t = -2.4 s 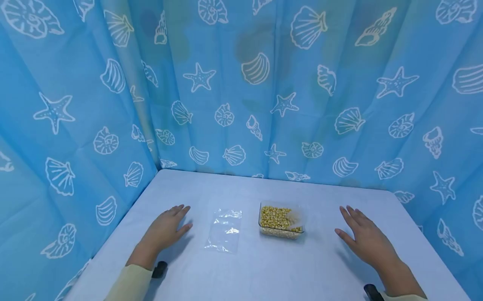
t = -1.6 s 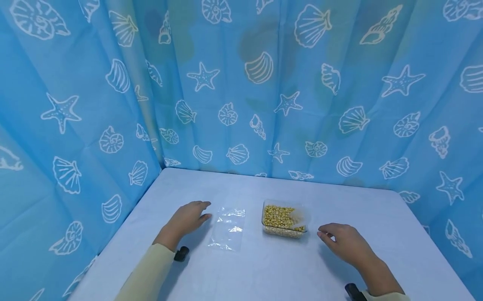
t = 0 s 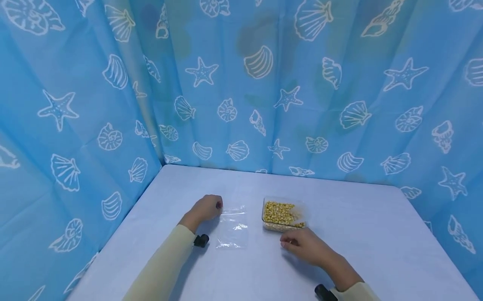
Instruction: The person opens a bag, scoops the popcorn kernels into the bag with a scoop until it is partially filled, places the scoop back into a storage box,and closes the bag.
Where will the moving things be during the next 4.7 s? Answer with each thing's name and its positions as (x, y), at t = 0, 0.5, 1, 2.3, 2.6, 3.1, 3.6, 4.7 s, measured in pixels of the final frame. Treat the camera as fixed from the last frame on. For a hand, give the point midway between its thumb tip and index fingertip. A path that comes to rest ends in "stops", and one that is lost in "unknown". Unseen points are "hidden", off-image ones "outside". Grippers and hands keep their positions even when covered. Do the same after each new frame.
clear plastic zip bag: (232, 227) (236, 234) (246, 238) (256, 232) (256, 233) (257, 232) (258, 224) (256, 215)
left hand: (226, 208) (233, 208) (248, 211) (262, 218) (259, 218) (261, 219) (261, 222) (259, 226)
right hand: (281, 240) (267, 219) (263, 221) (262, 224) stops

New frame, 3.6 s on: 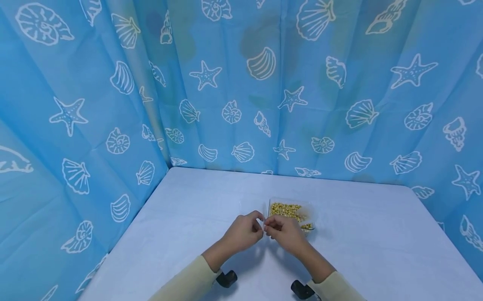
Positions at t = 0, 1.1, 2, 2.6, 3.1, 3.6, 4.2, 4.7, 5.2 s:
clear plastic zip bag: (263, 226) (261, 216) (261, 212) (261, 212) (260, 214) (263, 217) (263, 221) (263, 224) (260, 223)
left hand: (266, 223) (264, 227) (264, 224) (264, 222) (263, 222) (265, 221) (264, 222) (264, 220) (255, 216)

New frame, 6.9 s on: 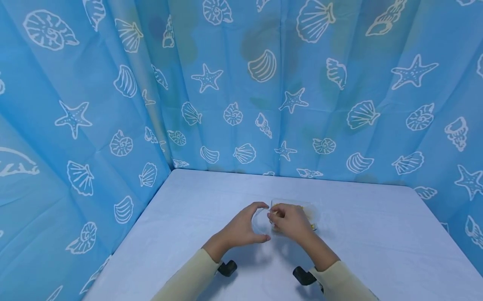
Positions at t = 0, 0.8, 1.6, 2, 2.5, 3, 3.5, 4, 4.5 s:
clear plastic zip bag: (262, 227) (262, 220) (260, 214) (262, 213) (263, 215) stops
translucent plastic scoop: (310, 212) (310, 212) (310, 212) (310, 212) (310, 212) (308, 213) (306, 213) (304, 215) (301, 216)
left hand: (272, 218) (274, 211) (269, 204) (269, 203) (272, 206) stops
right hand: (271, 212) (276, 207) (311, 190) (328, 190) (325, 195) (325, 192) (325, 195) (324, 200) (325, 202)

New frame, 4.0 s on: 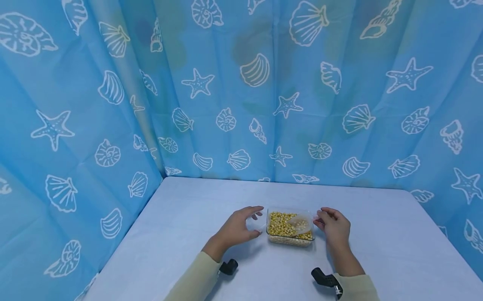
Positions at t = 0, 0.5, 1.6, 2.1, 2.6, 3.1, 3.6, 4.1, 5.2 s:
translucent plastic scoop: (301, 223) (298, 224) (299, 217) (294, 212) (289, 212) (287, 213) (285, 214) (285, 215) (281, 215)
right hand: (321, 206) (322, 208) (329, 203) (325, 198) (318, 196) (315, 196) (313, 196) (312, 194) (308, 193)

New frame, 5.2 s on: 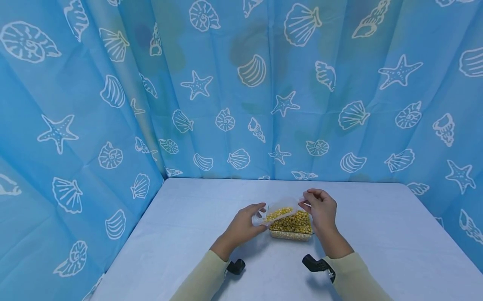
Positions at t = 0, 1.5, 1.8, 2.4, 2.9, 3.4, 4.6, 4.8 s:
translucent plastic scoop: (281, 211) (279, 208) (281, 204) (293, 202) (307, 203) (311, 203) (301, 210) (299, 210)
right hand: (307, 189) (304, 188) (308, 186) (323, 185) (336, 183) (337, 181) (323, 186) (320, 187)

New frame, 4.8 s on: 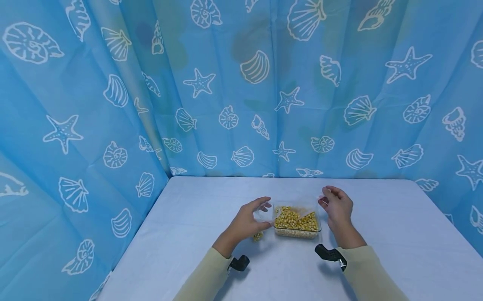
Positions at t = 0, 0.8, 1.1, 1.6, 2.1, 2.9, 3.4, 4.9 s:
translucent plastic scoop: (304, 207) (301, 213) (300, 213) (302, 214) (299, 211) (302, 206) (301, 204) (292, 201)
right hand: (326, 185) (315, 193) (315, 196) (322, 198) (327, 200) (332, 193) (332, 188) (322, 181)

